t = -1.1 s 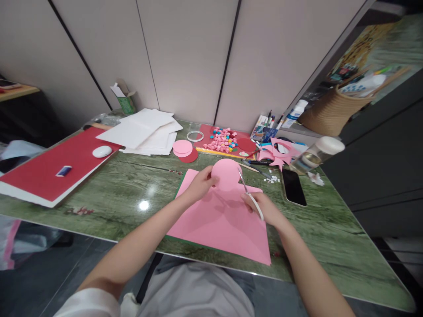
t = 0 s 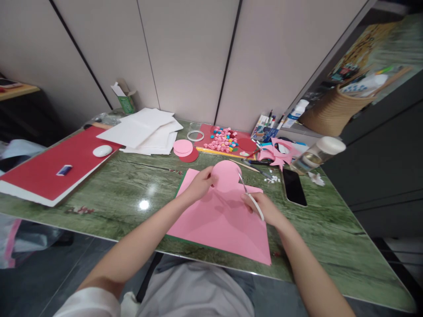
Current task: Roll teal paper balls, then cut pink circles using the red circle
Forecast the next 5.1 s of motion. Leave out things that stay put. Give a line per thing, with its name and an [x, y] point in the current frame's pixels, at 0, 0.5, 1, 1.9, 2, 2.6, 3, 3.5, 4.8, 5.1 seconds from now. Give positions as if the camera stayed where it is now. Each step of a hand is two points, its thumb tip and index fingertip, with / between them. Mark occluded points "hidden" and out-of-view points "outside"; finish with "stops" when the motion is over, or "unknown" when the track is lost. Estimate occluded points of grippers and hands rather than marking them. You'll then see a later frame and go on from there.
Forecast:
left hand: [217, 177]/[217, 179] [215, 173]/[218, 171] [216, 176]/[216, 179] [223, 179]/[221, 170] [222, 180]/[221, 170] [220, 180]/[221, 170] [219, 178]/[219, 172] [219, 181]/[221, 175] [217, 177]/[218, 175] [216, 174]/[217, 172]

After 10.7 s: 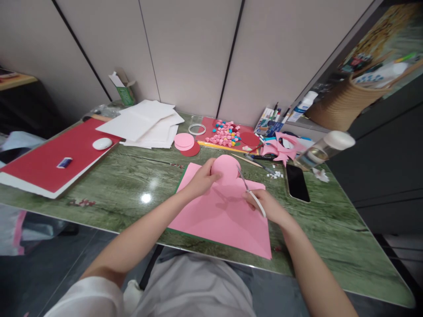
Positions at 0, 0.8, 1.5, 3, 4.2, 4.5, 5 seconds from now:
pink paper circle: [225, 170] [226, 171] [227, 173] [225, 174] [225, 178] [225, 181] [224, 184]
left hand: [221, 174]/[222, 167] [221, 174]/[221, 170] [220, 176]/[222, 172] [218, 173]/[221, 170] [219, 175]/[222, 173] [219, 179]/[223, 178] [219, 181]/[224, 178]
right hand: [242, 196]/[253, 208] [241, 194]/[251, 208] [242, 195]/[252, 208] [243, 197]/[253, 208] [246, 202]/[259, 211] [246, 203]/[258, 213] [246, 206]/[260, 214]

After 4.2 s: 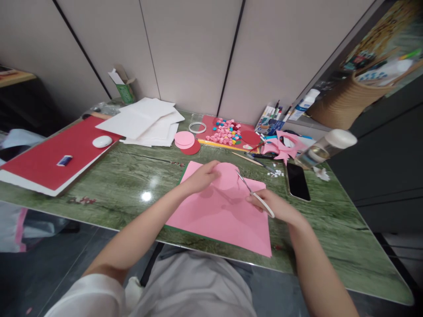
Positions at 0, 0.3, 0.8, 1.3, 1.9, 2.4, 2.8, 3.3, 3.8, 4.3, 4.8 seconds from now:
left hand: [219, 174]/[223, 171] [220, 177]/[224, 176] [220, 179]/[225, 176] [218, 177]/[222, 176] [221, 174]/[223, 173] [221, 175]/[224, 173] [221, 175]/[224, 173] [221, 175]/[225, 173] [221, 174]/[224, 172] [219, 175]/[228, 162] [220, 175]/[229, 163]

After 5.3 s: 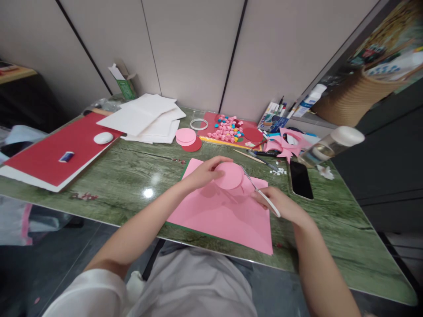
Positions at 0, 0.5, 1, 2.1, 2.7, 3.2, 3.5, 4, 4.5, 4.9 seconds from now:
pink paper circle: [229, 175] [228, 175] [228, 172] [227, 161] [224, 152] [227, 154] [232, 160] [232, 164] [232, 164] [231, 161]
white-handled scissors: [258, 190] [258, 190] [261, 185] [257, 176] [261, 181] stops
left hand: [223, 174]/[232, 162] [221, 173]/[232, 161] [223, 170]/[229, 161] [222, 164]/[223, 156] [221, 161]/[218, 145] [225, 164]/[222, 147] [228, 169]/[229, 152] [226, 171]/[232, 156] [225, 170]/[232, 155] [222, 166]/[228, 162]
right hand: [251, 198]/[265, 206] [251, 199]/[265, 207] [256, 189]/[268, 202] [252, 185]/[250, 179] [261, 187]/[249, 188] [265, 191]/[248, 193] [268, 190]/[250, 192] [267, 192]/[253, 196] [265, 191]/[253, 196] [263, 191]/[252, 195]

